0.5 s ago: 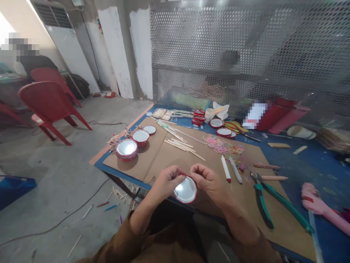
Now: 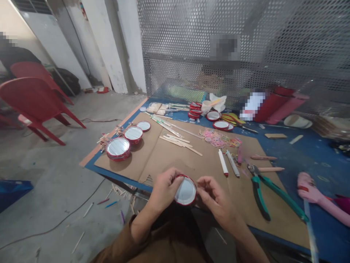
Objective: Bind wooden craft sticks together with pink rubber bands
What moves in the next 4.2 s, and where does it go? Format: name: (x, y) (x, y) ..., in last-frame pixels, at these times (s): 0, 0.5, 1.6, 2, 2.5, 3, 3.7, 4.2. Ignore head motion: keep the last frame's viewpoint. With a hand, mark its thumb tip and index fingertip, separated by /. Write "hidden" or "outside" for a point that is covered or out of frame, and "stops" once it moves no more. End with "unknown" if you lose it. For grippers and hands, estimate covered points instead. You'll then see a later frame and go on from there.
red-rimmed round mirror: (185, 191) (184, 186) (185, 187) (182, 188) (175, 183) (175, 183) (170, 187) (172, 185)
small rubber band: (194, 183) (191, 198) (196, 188) (182, 175) (172, 169) (173, 168) (174, 173) (173, 172)
left hand: (182, 176)/(183, 179) (179, 173)/(180, 175) (181, 176)/(182, 177) (181, 176)/(182, 175) (173, 173)/(173, 168) (173, 171)/(172, 166) (170, 172)/(169, 173) (172, 172)/(171, 174)
right hand: (194, 187)/(195, 186) (189, 201)/(189, 209) (199, 189)/(196, 190) (187, 178)/(183, 181) (176, 169)/(174, 173) (176, 165)/(177, 170) (175, 176)/(172, 178) (176, 176)/(173, 178)

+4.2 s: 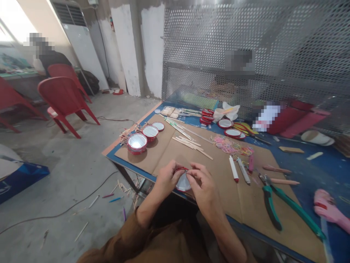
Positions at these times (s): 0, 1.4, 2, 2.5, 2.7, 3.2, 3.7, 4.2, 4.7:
red-rimmed round mirror: (183, 181) (181, 183) (189, 174) (194, 168) stops
left hand: (184, 170)/(183, 171) (183, 172)/(180, 164) (183, 163)/(180, 163) (184, 171)/(182, 169) (183, 170)/(181, 171) (184, 176)/(187, 162) (181, 173)/(186, 166) (187, 178)/(186, 163) (180, 174)/(183, 163)
right hand: (188, 173)/(185, 176) (188, 160)/(191, 164) (192, 170)/(194, 172) (197, 166)/(201, 170) (197, 166)/(200, 170) (197, 166)/(200, 170) stops

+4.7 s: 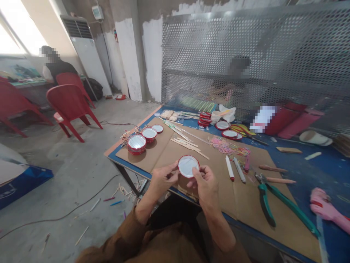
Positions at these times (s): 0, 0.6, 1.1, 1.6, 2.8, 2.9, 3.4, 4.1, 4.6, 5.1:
left hand: (177, 173)/(180, 162) (179, 176)/(181, 162) (177, 170)/(178, 162) (176, 170)/(179, 174) (175, 170)/(177, 174) (175, 170)/(178, 175) (179, 172)/(177, 175) (189, 158)/(184, 158) (187, 158)/(186, 161) (185, 156)/(186, 160)
right hand: (190, 164)/(194, 171) (191, 164)/(194, 170) (192, 163)/(195, 168) (188, 164)/(190, 169) (193, 163)/(196, 168) (193, 163)/(196, 168) (192, 163)/(196, 168) (189, 165)/(190, 167) (219, 145)/(218, 148) (223, 145)/(219, 146)

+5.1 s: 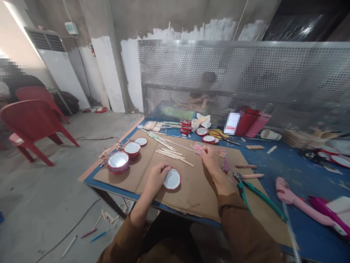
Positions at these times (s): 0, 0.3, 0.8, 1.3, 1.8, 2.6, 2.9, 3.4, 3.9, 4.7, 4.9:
red-rimmed round mirror: (172, 179) (172, 181) (172, 177) (173, 181) (170, 184) stops
small rubber band: hidden (197, 149) (197, 151) (173, 166) (171, 170) (173, 171) (172, 170) (172, 168) (171, 169) (172, 172) (173, 172)
right hand: (204, 150)/(201, 151) (198, 151)/(198, 152) (197, 153)/(198, 155) (174, 167)/(174, 169) (169, 169)/(174, 171) (171, 170)/(175, 173) (169, 170)/(174, 175) (171, 163)/(175, 166) (170, 165)/(174, 170) (171, 167)/(174, 172) (171, 168)/(175, 174)

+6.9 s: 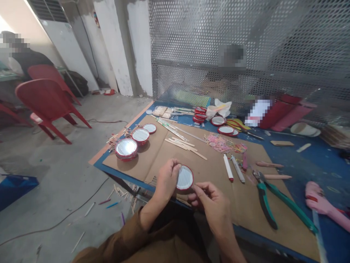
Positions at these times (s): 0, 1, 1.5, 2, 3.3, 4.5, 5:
red-rimmed round mirror: (184, 178) (184, 177) (184, 178) (184, 178) (188, 157) (160, 150) (160, 150)
left hand: (178, 165)/(180, 167) (178, 164)/(180, 168) (178, 164)/(181, 168) (178, 164)/(181, 167) (172, 164)/(173, 172) (184, 173)/(187, 165) (189, 158)/(192, 152)
right hand: (191, 182)/(192, 190) (192, 179)/(188, 181) (192, 180)/(189, 183) (194, 183)/(193, 186) (192, 156)/(192, 154) (183, 153)/(182, 157) unknown

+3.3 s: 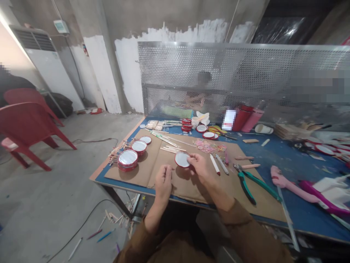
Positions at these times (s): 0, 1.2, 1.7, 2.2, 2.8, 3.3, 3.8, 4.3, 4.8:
red-rimmed round mirror: (183, 159) (158, 157) stops
left hand: (171, 165)/(172, 173) (181, 174)/(183, 167) (184, 160)/(185, 155) (196, 135)/(198, 138) (188, 138)/(191, 138) (186, 138)/(190, 137) (192, 142)/(195, 143) (189, 144)/(193, 144) (189, 143)/(194, 143)
right hand: (186, 158)/(185, 157) (178, 158)/(177, 162) unknown

